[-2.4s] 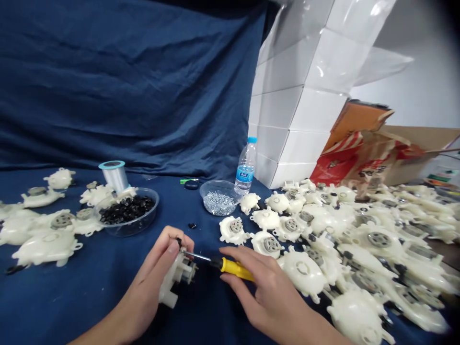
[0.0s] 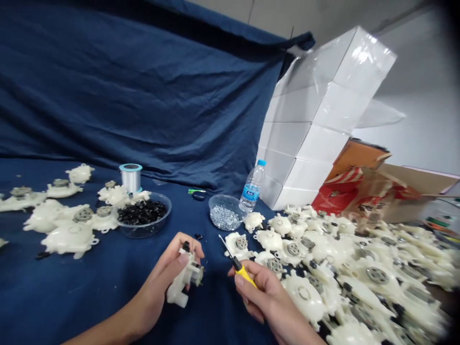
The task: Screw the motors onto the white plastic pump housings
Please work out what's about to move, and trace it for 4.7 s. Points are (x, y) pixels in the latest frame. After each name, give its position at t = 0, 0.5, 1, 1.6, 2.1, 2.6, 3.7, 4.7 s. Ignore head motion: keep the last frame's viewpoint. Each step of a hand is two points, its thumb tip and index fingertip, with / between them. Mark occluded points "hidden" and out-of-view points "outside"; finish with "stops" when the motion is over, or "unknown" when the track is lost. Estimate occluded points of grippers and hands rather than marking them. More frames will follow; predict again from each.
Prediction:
yellow-handled screwdriver: (240, 269) (234, 277) (236, 275) (237, 264) (233, 269) (233, 267) (228, 284) (229, 282)
white pump housing with motor: (185, 276) (191, 281) (188, 276) (192, 271) (180, 273) (188, 268) (183, 269) (192, 270)
left hand: (193, 249)/(198, 254) (206, 268)/(197, 259) (194, 251)/(207, 249) (194, 245)/(212, 249) (191, 240)/(200, 259) (196, 251)/(202, 243) (205, 273)/(200, 233) (205, 278)/(203, 240)
right hand: (233, 270)/(228, 278) (225, 283)/(221, 281) (226, 279)/(223, 278) (233, 278)/(231, 256) (230, 280)/(225, 261) (230, 279)/(225, 261) (225, 289)/(230, 312) (226, 286)/(230, 307)

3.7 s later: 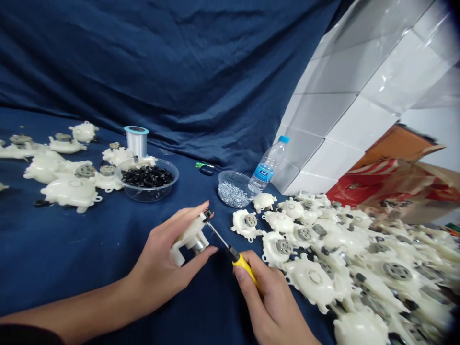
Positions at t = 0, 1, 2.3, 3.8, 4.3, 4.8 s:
white pump housing with motor: (191, 238) (199, 240) (199, 242) (199, 247) (200, 244) (199, 243)
left hand: (215, 244)/(212, 204) (213, 249)/(212, 212) (209, 247)/(215, 227) (213, 249)/(218, 226) (211, 248)/(216, 228) (210, 246)/(216, 235)
right hand: (235, 263)/(238, 286) (235, 261)/(237, 280) (235, 255)/(229, 278) (248, 269)/(237, 245) (239, 261)/(231, 258) (239, 267)/(231, 256)

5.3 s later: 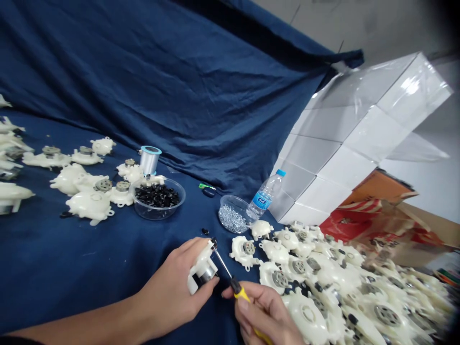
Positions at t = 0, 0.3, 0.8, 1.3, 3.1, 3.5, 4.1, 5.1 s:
yellow-handled screwdriver: (239, 291) (237, 280) (238, 287) (238, 292) hidden (247, 276) (245, 273) (264, 285)
white pump housing with motor: (203, 268) (202, 266) (204, 268) (205, 270) (204, 270) (200, 262) (199, 262) (206, 281)
left hand: (212, 273)/(218, 259) (214, 270)/(218, 251) (210, 275)/(216, 263) (212, 276)/(219, 262) (214, 279)/(221, 254) (213, 274)/(213, 237) (206, 258)/(220, 240) (207, 276)/(229, 255)
right hand: (239, 293)/(224, 295) (237, 289)/(229, 264) (234, 284)/(226, 300) (238, 285)/(228, 304) unknown

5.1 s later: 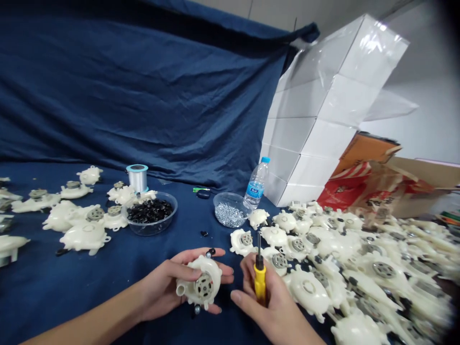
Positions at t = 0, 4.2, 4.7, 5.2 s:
yellow-handled screwdriver: (259, 271) outside outside outside
white pump housing with motor: (202, 281) outside stops
white pump housing with motor: (84, 237) (84, 237) (82, 233) (114, 248)
left hand: (202, 276)/(222, 251) (184, 303)/outside (94, 242)/(102, 219) (109, 245)/(112, 246)
right hand: (230, 287)/(238, 274) outside unknown

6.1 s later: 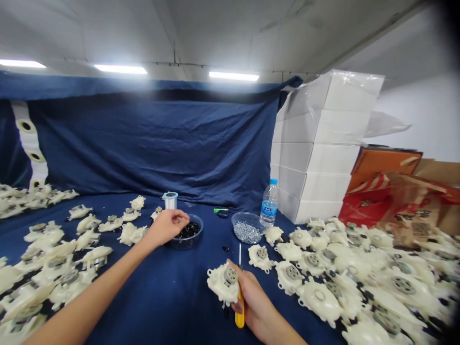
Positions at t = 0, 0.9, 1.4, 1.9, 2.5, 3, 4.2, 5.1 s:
yellow-handled screwdriver: (240, 289) (240, 293) (234, 286) (222, 298) (214, 293) (215, 295) (210, 296) (238, 264)
white pump housing with motor: (224, 284) (221, 294) (214, 311) (205, 331) (198, 318) (198, 321) (196, 319) (198, 315)
small black plastic clip: hidden hidden (190, 247) (191, 265) (193, 295) (192, 297) (194, 292) (197, 289)
left hand: (194, 228)/(192, 227) (186, 225)/(185, 222) (193, 240)/(194, 238) (203, 281)/(200, 276) (198, 297)/(201, 292) (197, 303)/(198, 293) (201, 293)/(197, 290) (201, 291)/(204, 288)
right hand: (225, 259)/(223, 278) (222, 266)/(217, 281) (212, 277)/(212, 293) outside/(201, 315) outside/(199, 314) outside/(200, 314) (197, 338)/(201, 316) (224, 262)/(230, 262)

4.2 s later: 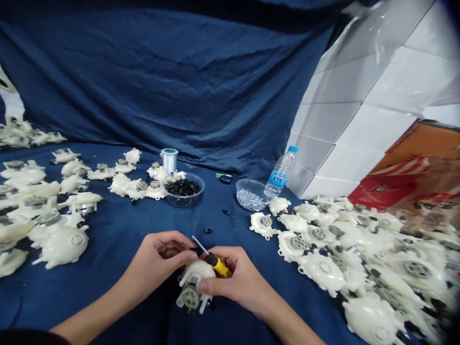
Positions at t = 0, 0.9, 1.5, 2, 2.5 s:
yellow-handled screwdriver: (216, 264) (251, 230) (257, 189) (276, 182) (222, 247)
small black plastic clip: (193, 251) (196, 248) (193, 251) (192, 261) (188, 262)
left hand: (200, 253)/(196, 249) (200, 251)/(204, 248) (200, 256)/(203, 251) (194, 271)/(200, 259) (191, 274)/(195, 262)
right hand: (194, 298)/(199, 274) (229, 225)/(234, 226) (247, 191)/(251, 189) (252, 183)/(254, 185) (194, 262)/(187, 265)

